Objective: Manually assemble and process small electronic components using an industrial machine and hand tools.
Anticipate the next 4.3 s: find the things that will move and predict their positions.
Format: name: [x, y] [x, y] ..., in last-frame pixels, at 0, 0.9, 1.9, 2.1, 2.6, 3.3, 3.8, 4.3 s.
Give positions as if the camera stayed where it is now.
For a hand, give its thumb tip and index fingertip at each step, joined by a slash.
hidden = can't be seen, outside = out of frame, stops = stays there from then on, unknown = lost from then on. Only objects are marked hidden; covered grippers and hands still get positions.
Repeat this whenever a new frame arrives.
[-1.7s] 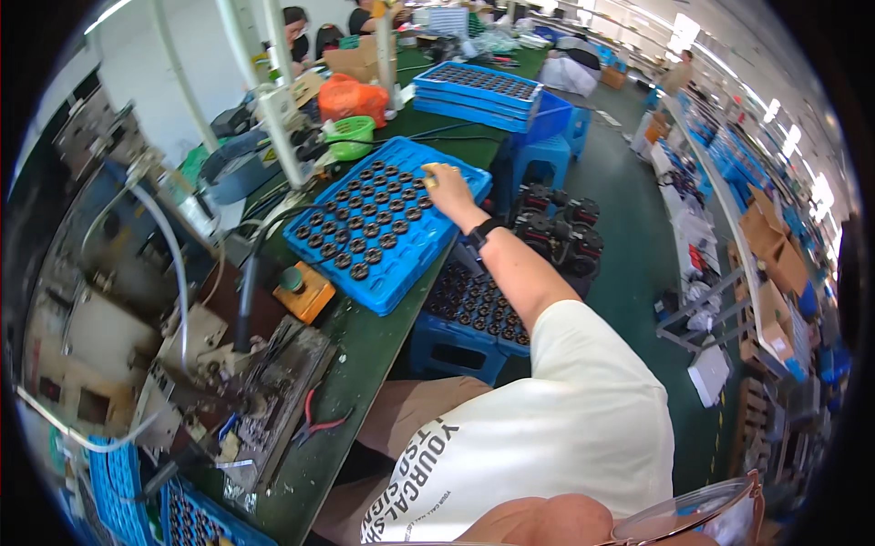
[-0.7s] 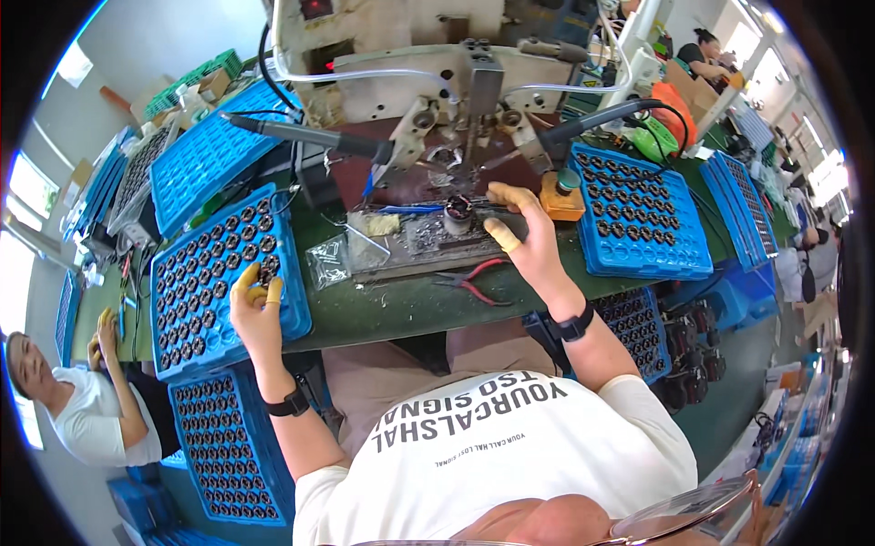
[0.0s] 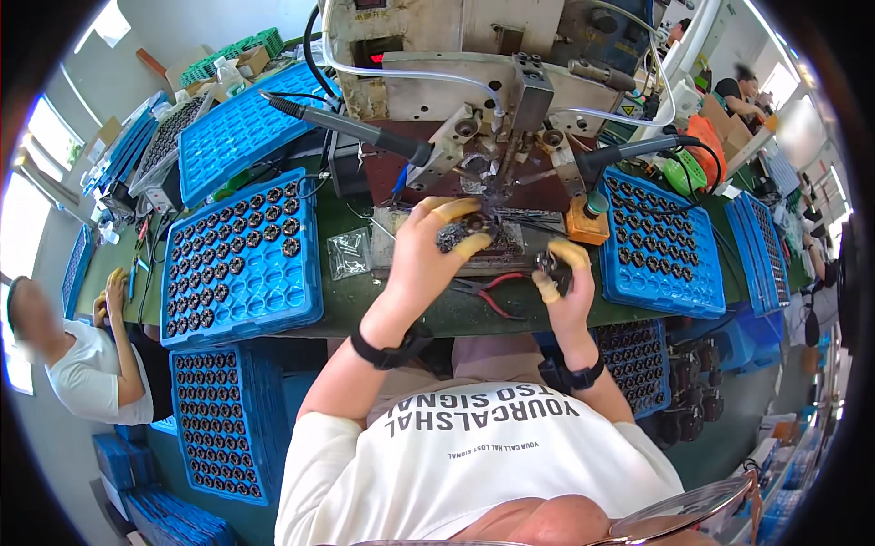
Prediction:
round black component with copper windings: [550, 262] [538, 280] [568, 267] [549, 277] [490, 250] [568, 253] hidden hidden
left hand: [478, 240]/[468, 206] [489, 236]/[490, 213] [551, 430]/[556, 400] [452, 302]/[470, 275] [457, 232]/[468, 204] [494, 236]/[483, 200] [381, 253]/[350, 221] [177, 521]/[182, 534]
right hand: [532, 271]/[552, 248] [522, 293]/[540, 266] [566, 273]/[571, 256] [536, 289]/[555, 256] [476, 270]/[490, 230] [554, 263]/[576, 236] [595, 220]/[609, 195] [609, 264]/[618, 208]

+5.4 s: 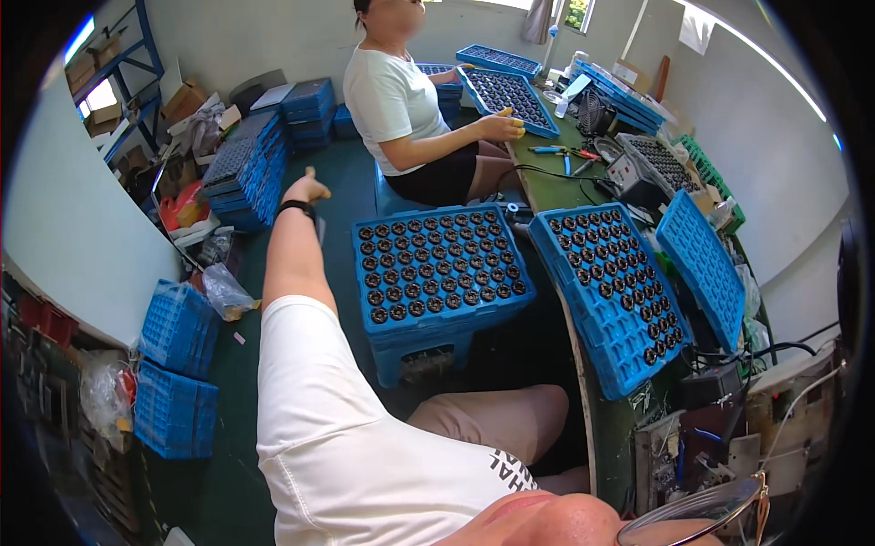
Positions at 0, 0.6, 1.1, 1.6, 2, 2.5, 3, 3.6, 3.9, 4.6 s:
round black component with copper windings: [661, 469] [661, 469] [661, 469] [661, 469] [661, 469] [661, 469] [661, 469] [665, 478] [665, 477] [646, 525]
round black component with copper windings: hidden hidden hidden [571, 271] [583, 264] [623, 341] [627, 355] [625, 364] [625, 364] [665, 479]
left hand: [303, 198]/[280, 175] [256, 385]/[250, 386] [395, 392]/[391, 384] [568, 280]/[570, 259] [565, 257]/[572, 241] [599, 333]/[612, 308] [611, 358]/[626, 338] [613, 373]/[630, 354] [613, 373]/[631, 355] [649, 442]/[669, 424]
right hand: [677, 532]/[696, 535] outside outside outside outside outside outside [666, 484]/[677, 490] [665, 484]/[680, 487] [646, 521]/[665, 523]

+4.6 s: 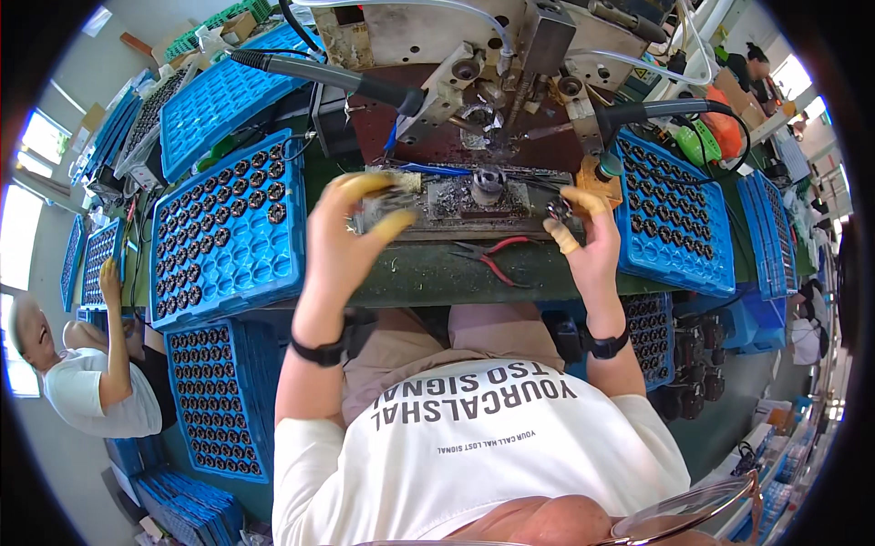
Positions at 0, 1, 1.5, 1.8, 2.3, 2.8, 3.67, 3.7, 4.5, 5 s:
round black component with copper windings: [559, 210] [556, 252] [552, 252] [554, 253] [607, 228] [650, 259] [710, 312] [711, 321] [653, 380] hidden
round black component with copper windings: [194, 295] [194, 295] [194, 295] [194, 295] [194, 295] [194, 295] [192, 277] [192, 277] hidden hidden
left hand: [401, 215]/[384, 180] [498, 199]/[477, 167] [492, 198]/[476, 166] [491, 202]/[467, 164] [393, 225]/[382, 191] [205, 298]/[192, 295] [207, 288]/[190, 280] [201, 289]/[185, 284] [186, 245]/[179, 235] [230, 252]/[214, 242]
right hand: [544, 222]/[563, 193] [544, 260]/[563, 236] [542, 260]/[560, 236] [542, 261]/[560, 238] [593, 230]/[613, 211] [595, 195]/[614, 167] [703, 304]/[723, 294] [703, 311]/[722, 301] [647, 380]/[659, 375] [639, 336]/[647, 325]

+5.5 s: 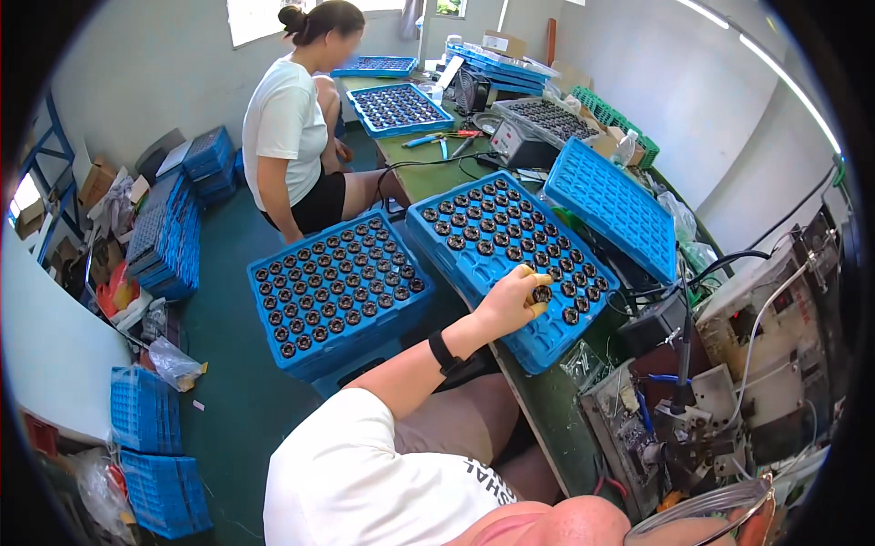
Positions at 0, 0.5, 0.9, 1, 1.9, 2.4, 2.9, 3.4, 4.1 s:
round black component with copper windings: [658, 451] [658, 451] [658, 451] [658, 451] [668, 471] [644, 513] [632, 512] [641, 499] [655, 472]
round black component with copper windings: [541, 293] [539, 296] [536, 291] [529, 283] [661, 436] [665, 439] [667, 434] [662, 445] [664, 446]
left hand: [544, 308]/[550, 282] [542, 310]/[546, 284] [535, 305]/[541, 281] [531, 297]/[533, 271] [648, 447]/[666, 423] [654, 461]/[669, 440] [652, 456]/[667, 435] [649, 456]/[666, 441] [644, 454]/[664, 447]
right hand: [671, 446]/[688, 437] [655, 492]/[678, 486] [657, 531]/[675, 527] [650, 528]/[667, 526] [653, 475]/[675, 468] [634, 515]/[653, 507] [620, 516]/[639, 507] [628, 502]/[649, 494] [643, 476]/[665, 468]

